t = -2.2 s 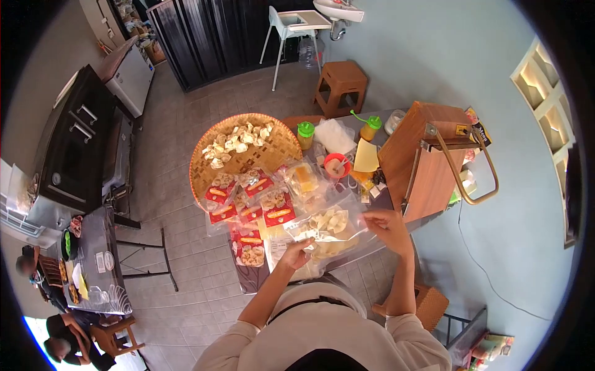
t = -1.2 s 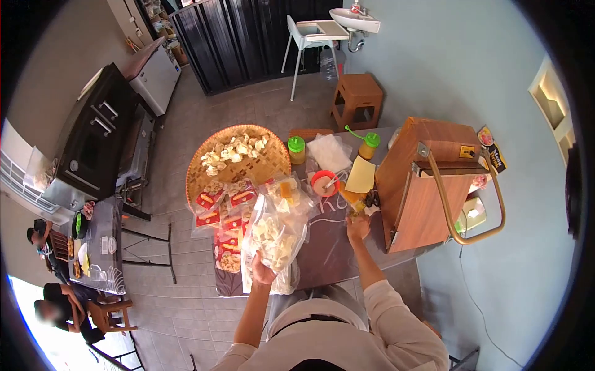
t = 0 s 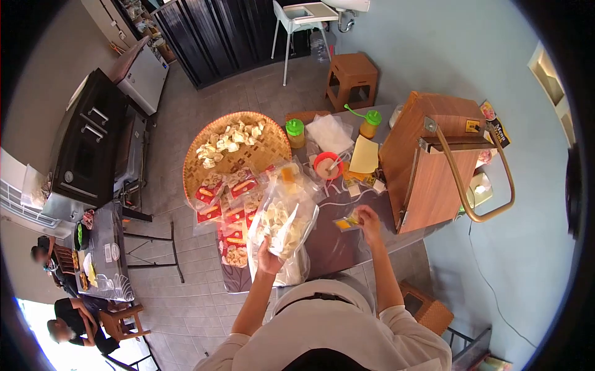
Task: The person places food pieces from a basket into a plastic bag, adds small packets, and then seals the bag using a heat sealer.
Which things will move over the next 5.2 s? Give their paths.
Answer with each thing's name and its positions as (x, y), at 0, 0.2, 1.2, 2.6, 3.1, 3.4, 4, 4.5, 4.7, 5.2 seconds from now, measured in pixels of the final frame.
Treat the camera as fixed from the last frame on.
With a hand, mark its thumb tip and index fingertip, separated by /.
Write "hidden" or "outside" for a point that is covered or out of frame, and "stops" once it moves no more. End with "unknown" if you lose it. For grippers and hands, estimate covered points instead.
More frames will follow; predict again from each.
clear plastic bag of food pieces: (284, 221) (287, 214) (294, 209) (297, 211) (296, 212) (295, 212) (295, 213) (300, 215) (302, 215) (308, 219)
small orange and white seasoning packets: (348, 223) (349, 221) (357, 207) (359, 208) (359, 207) (364, 202) (362, 207) (367, 209) (368, 208) (379, 197)
left hand: (264, 236)/(277, 224) (266, 229)/(279, 218) (273, 226)/(286, 215) (275, 226)/(289, 215) unknown
right hand: (360, 213)/(358, 209) (358, 213)/(355, 205) (367, 201)/(368, 198) (378, 202)/(376, 193) (360, 209)/(372, 186) (363, 207)/(373, 186) (371, 203)/(369, 191) (379, 197)/(373, 193) (378, 199)/(374, 189) (381, 196)/(382, 183)

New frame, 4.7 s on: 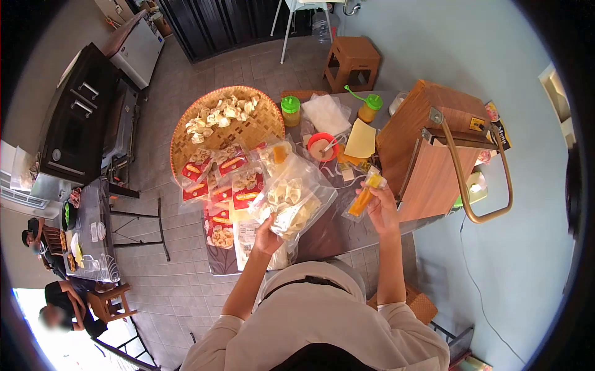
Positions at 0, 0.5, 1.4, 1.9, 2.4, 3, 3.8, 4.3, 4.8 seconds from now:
clear plastic bag of food pieces: (293, 198) (299, 202) (307, 214) (312, 221) (312, 220) (313, 222) (324, 227) (327, 226) (329, 227)
small orange and white seasoning packets: (364, 196) (378, 185) (375, 192) (373, 205) (376, 212) (378, 215) (348, 235) (339, 233) (337, 237)
left hand: (270, 215)/(283, 206) (276, 217)/(288, 208) (281, 223)/(293, 216) (286, 226)/(298, 219) (286, 222)/(297, 215) (286, 224)/(298, 215) (299, 228)/(307, 217) (306, 227)/(313, 222) (309, 232)/(315, 222)
right hand: (376, 187)/(372, 176) (381, 185)/(383, 171) (381, 187)/(374, 189) (388, 208)/(382, 212) (393, 217)/(386, 222) (397, 216)/(391, 223) (365, 220)/(352, 224) (364, 220)/(351, 211) (357, 230)/(348, 218)

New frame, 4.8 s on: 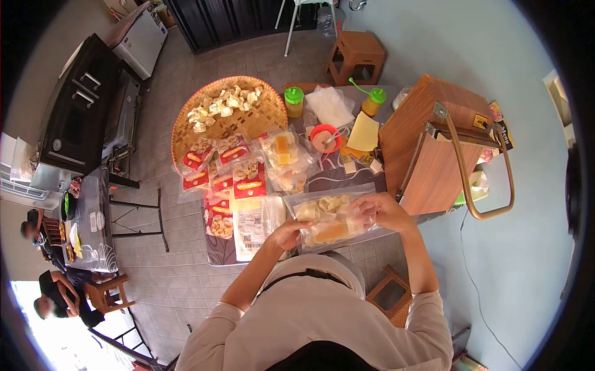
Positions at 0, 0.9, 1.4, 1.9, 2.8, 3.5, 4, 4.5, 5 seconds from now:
clear plastic bag of food pieces: (331, 218) (338, 220) (336, 217) (337, 218) (335, 219) (340, 213) (343, 202) (345, 206) (347, 204)
small orange and white seasoning packets: (338, 228) (336, 226) (338, 220) (339, 219) (337, 220) (337, 216) (347, 209) (343, 217) (346, 218)
left hand: (311, 222)/(316, 213) (320, 227)/(323, 211) (320, 227)/(322, 210) (319, 229)/(322, 210) (318, 230)/(318, 209) (317, 228)/(322, 212) (316, 222)/(332, 208) (348, 209)/(343, 182) (345, 200)/(344, 186)
right hand: (359, 221)/(350, 209) (366, 232)/(354, 207) (366, 225)/(360, 202) (369, 218)/(362, 202) (367, 217)/(361, 206) (390, 200)/(387, 187) (361, 200)/(366, 181) (351, 207)/(355, 192) (371, 196)/(366, 195)

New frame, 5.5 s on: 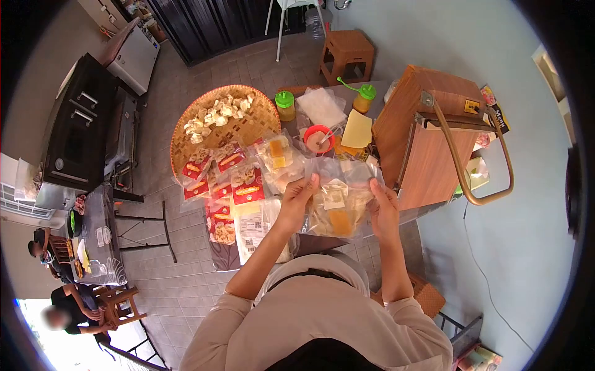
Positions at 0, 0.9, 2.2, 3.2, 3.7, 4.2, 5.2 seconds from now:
clear plastic bag of food pieces: (338, 198) (363, 253) (454, 220) (452, 173) (454, 168) (453, 164) (455, 156)
small orange and white seasoning packets: (338, 211) (356, 267) (453, 225) (452, 181) (454, 175) (453, 170) (455, 159)
gold heat sealer handle: (495, 196) (495, 196) (495, 196) (495, 196) (495, 196) (505, 192) (526, 95)
left hand: (313, 179)/(323, 185) (342, 224)/(359, 233) (441, 201)/(447, 204) (437, 161)/(442, 162) (439, 154)/(441, 156) (440, 147)/(441, 150) (441, 138)/(445, 140)
right hand: (376, 182)/(361, 185) (409, 250)/(388, 249) (472, 200)/(470, 199) (470, 158)/(465, 157) (473, 158)/(469, 152) (515, 197)/(506, 182) (542, 95)/(531, 95)

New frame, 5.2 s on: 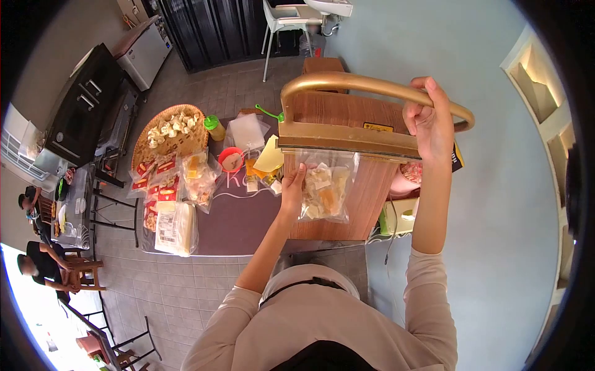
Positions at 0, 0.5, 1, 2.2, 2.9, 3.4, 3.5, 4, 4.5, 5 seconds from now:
gold heat sealer handle: (377, 86) (378, 124) (377, 144) (361, 234) (361, 235) (359, 237) (359, 238) (356, 241) stops
right hand: (433, 79)/(410, 87) (432, 117)/(409, 125) (430, 138)/(409, 143) (380, 235)/(384, 226) (379, 238)/(382, 227) (376, 240)/(381, 229) (375, 241)/(380, 230) (371, 245)/(376, 234) (367, 247)/(372, 235) (365, 246)/(370, 236)

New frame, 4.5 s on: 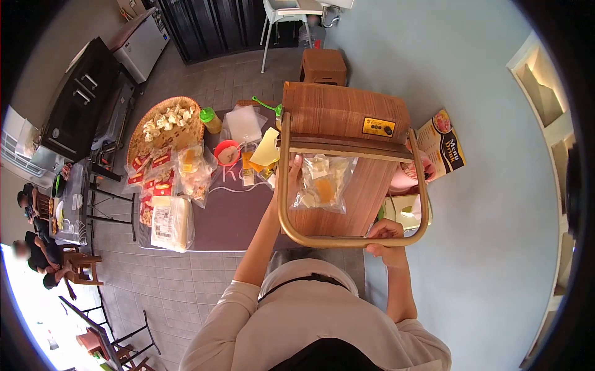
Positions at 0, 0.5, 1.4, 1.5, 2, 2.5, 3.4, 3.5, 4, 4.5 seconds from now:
left hand: (297, 158)/(310, 160) (301, 161)/(310, 161) (311, 159)/(313, 164) (311, 159)/(313, 165) (308, 162)/(312, 162) (310, 160)/(314, 160) (303, 164)/(305, 161) (302, 167)/(301, 162) (312, 193)/(303, 180) (320, 199)/(312, 183)
right hand: (366, 248)/(371, 235) (364, 247)/(370, 236) (363, 246)/(369, 237) (363, 246)/(369, 237) (362, 248)/(362, 235) (369, 250)/(361, 248) (333, 231)/(346, 239) (339, 228)/(347, 239) (343, 230)/(347, 238) (345, 229)/(349, 241)

